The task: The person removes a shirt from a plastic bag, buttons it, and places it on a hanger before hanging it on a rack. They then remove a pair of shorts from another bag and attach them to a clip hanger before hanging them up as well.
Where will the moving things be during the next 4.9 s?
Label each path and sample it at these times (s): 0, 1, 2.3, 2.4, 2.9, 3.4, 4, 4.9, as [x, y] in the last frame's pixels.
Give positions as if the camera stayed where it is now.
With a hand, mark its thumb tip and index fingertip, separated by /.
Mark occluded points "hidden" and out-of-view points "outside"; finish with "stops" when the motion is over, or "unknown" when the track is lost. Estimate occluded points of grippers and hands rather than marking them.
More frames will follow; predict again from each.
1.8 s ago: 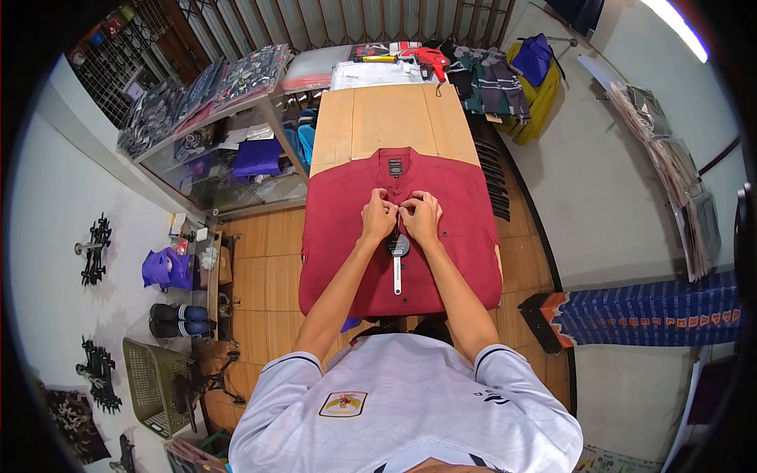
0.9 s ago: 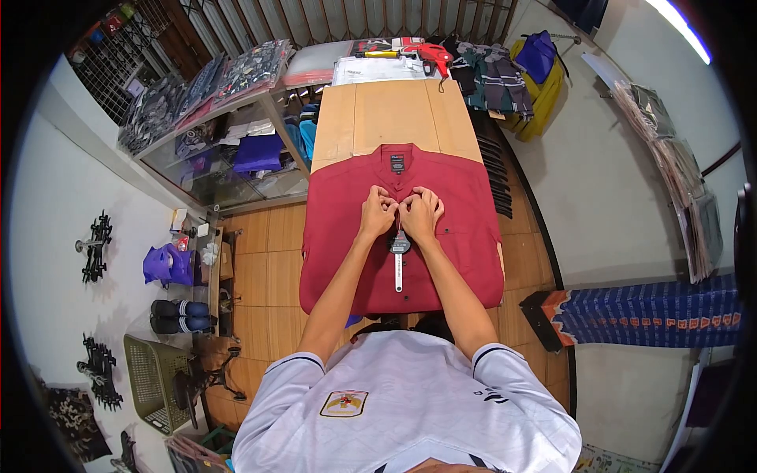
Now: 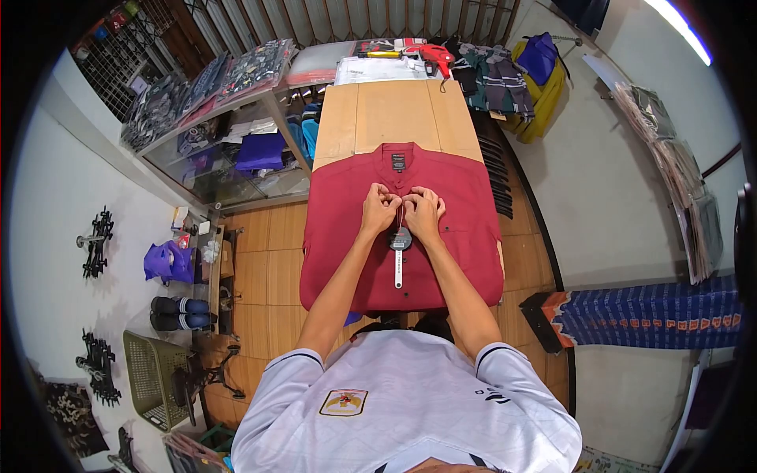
left hand: [397, 199]/[387, 193] [387, 224]/[386, 216] [399, 230]/[396, 227] [399, 230]/[396, 227] [400, 229]/[397, 226] [398, 250]/[396, 248] [400, 261]/[397, 260] [380, 251]/[379, 245]
right hand: [405, 203]/[406, 201] [406, 235]/[423, 214] [406, 229]/[410, 227] [406, 228]/[411, 226] [406, 228]/[410, 226] [414, 259]/[415, 251] [408, 262]/[412, 260] [448, 261]/[449, 255]

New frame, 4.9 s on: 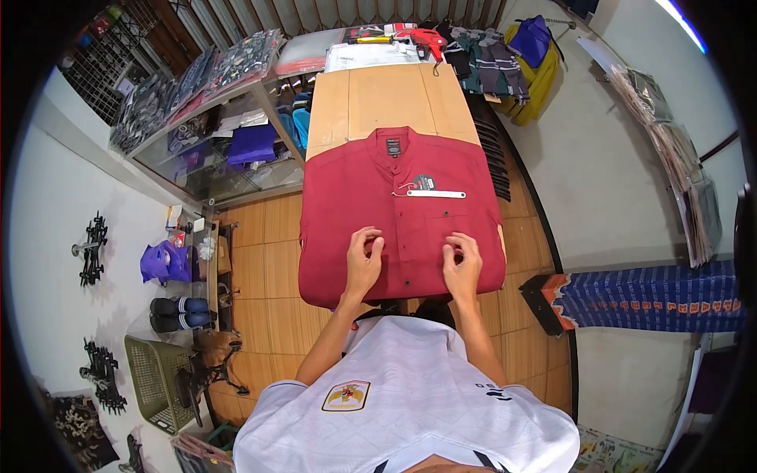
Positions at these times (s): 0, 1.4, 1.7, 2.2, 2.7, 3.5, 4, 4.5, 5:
black M&S hanger: hidden hidden [483, 193] [484, 193] [529, 193] [502, 189] [495, 189] [487, 196] [487, 181]
left hand: [379, 239]/[378, 233] [508, 190]/[501, 193] [487, 185]/[482, 194] [473, 188]/[473, 197] [538, 199]/[532, 201] [440, 207]/[439, 202] [384, 182]/[384, 177] [431, 216]/[436, 194] [385, 173]/[391, 164]
right hand: [449, 247]/[450, 240] [512, 203]/[506, 206] [505, 193]/[497, 201] [506, 189]/[498, 197] [555, 196]/[549, 199] [539, 218]/[537, 231] [513, 218]/[519, 210] [499, 228]/[506, 220] [497, 210]/[505, 202]

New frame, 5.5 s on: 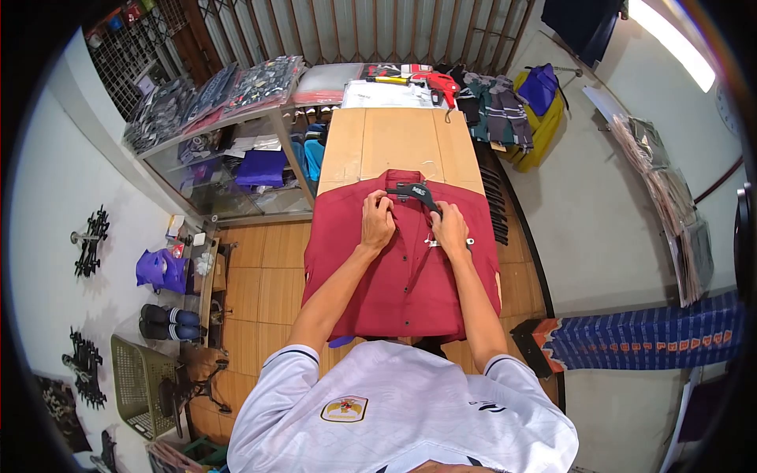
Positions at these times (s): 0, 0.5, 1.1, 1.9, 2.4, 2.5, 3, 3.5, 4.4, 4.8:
black M&S hanger: [418, 192] [391, 198] [394, 201] [401, 191] [410, 172] [412, 172] [410, 173] stops
left hand: [388, 211]/[390, 207] [388, 211]/[387, 195] [391, 210]/[400, 198] [398, 198]/[397, 173] [417, 183]/[407, 157] [417, 183]/[407, 156] [400, 189]/[389, 167] [361, 270]/[352, 255] [405, 288]/[403, 285] [405, 287]/[403, 284]
right hand: [434, 212]/[438, 204] [411, 206]/[408, 201] [439, 211]/[446, 214] [448, 209]/[449, 192] [447, 228]/[452, 221] [447, 234]/[452, 227] [444, 240]/[449, 228] [419, 278]/[428, 266] [413, 294]/[425, 282] [411, 293]/[421, 281]

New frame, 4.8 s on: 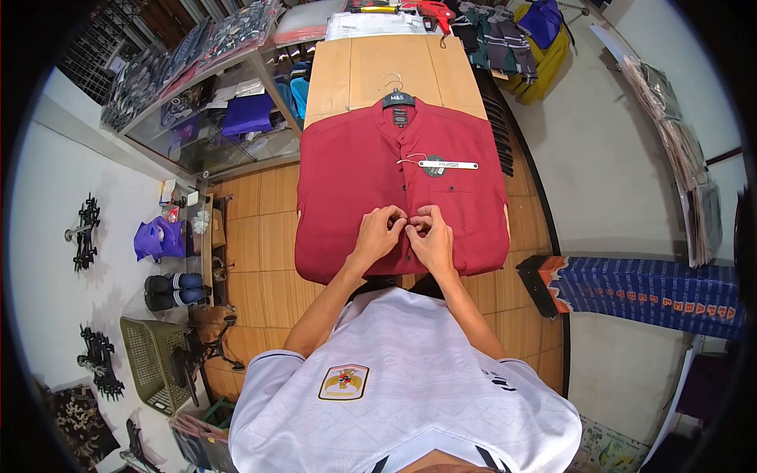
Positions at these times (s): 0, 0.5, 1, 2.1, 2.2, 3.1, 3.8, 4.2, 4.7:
left hand: [404, 220]/[402, 216] [403, 216]/[398, 218] [401, 216]/[395, 216] [378, 200]/[371, 196] [381, 200]/[375, 195] [401, 186]/[398, 183] [402, 182]/[396, 182] stops
right hand: [411, 226]/[422, 212] [412, 224]/[421, 211] [412, 221]/[421, 208] [399, 197]/[413, 184] [401, 193]/[412, 184] stops

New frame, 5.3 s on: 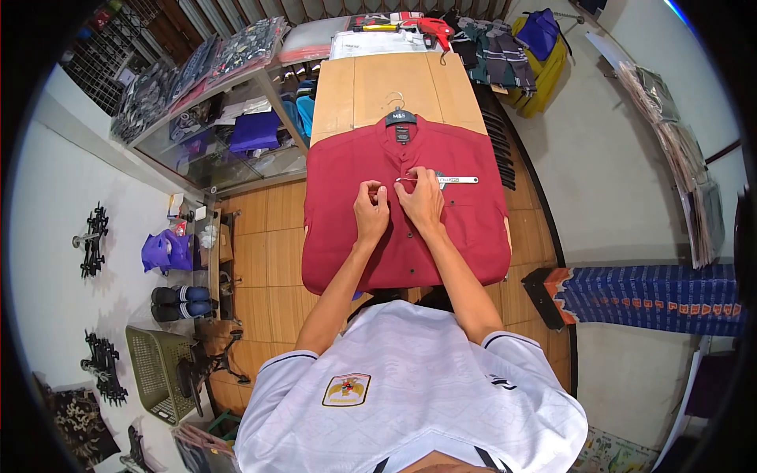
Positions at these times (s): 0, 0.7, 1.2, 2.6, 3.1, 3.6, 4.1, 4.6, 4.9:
left hand: [383, 187]/[379, 186] [400, 175]/[399, 170] [402, 173]/[399, 171] [399, 171]/[394, 171] [394, 167]/[388, 167] [378, 164]/[378, 162] [400, 156]/[398, 155] stops
right hand: [400, 184]/[413, 175] [412, 178]/[417, 170] [410, 178]/[415, 168] [407, 179]/[409, 172] [409, 176]/[413, 169] [398, 158]/[410, 153] [409, 160]/[413, 155] stops

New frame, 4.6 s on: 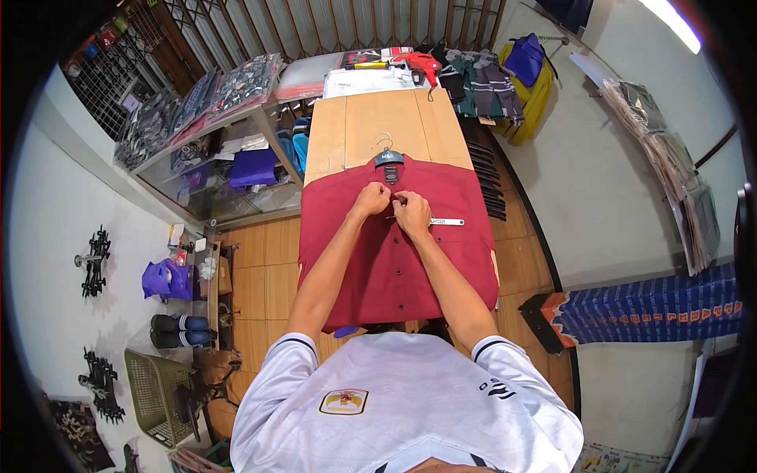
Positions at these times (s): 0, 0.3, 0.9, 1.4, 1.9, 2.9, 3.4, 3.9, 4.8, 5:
red button-up shirt: [396, 244] [397, 243] [397, 243] [397, 243] [397, 244] [392, 242] [392, 241] [377, 323] outside outside
black M&S hanger: [388, 157] [388, 157] [388, 157] [388, 157] [388, 157] [388, 157] [390, 153] [367, 241] outside outside
left hand: [388, 191]/[386, 194] [387, 190]/[386, 193] [388, 191]/[388, 190] [386, 190]/[384, 189] [384, 191]/[383, 189] [376, 191]/[376, 187] [353, 190]/[343, 172] [296, 294]/[280, 291] outside outside
right hand: [398, 200]/[397, 195] [397, 197]/[397, 194] [394, 196]/[396, 193] [392, 196]/[396, 195] [394, 196]/[397, 194] [426, 172]/[430, 157] [435, 171]/[438, 162] [447, 234]/[455, 220] outside outside

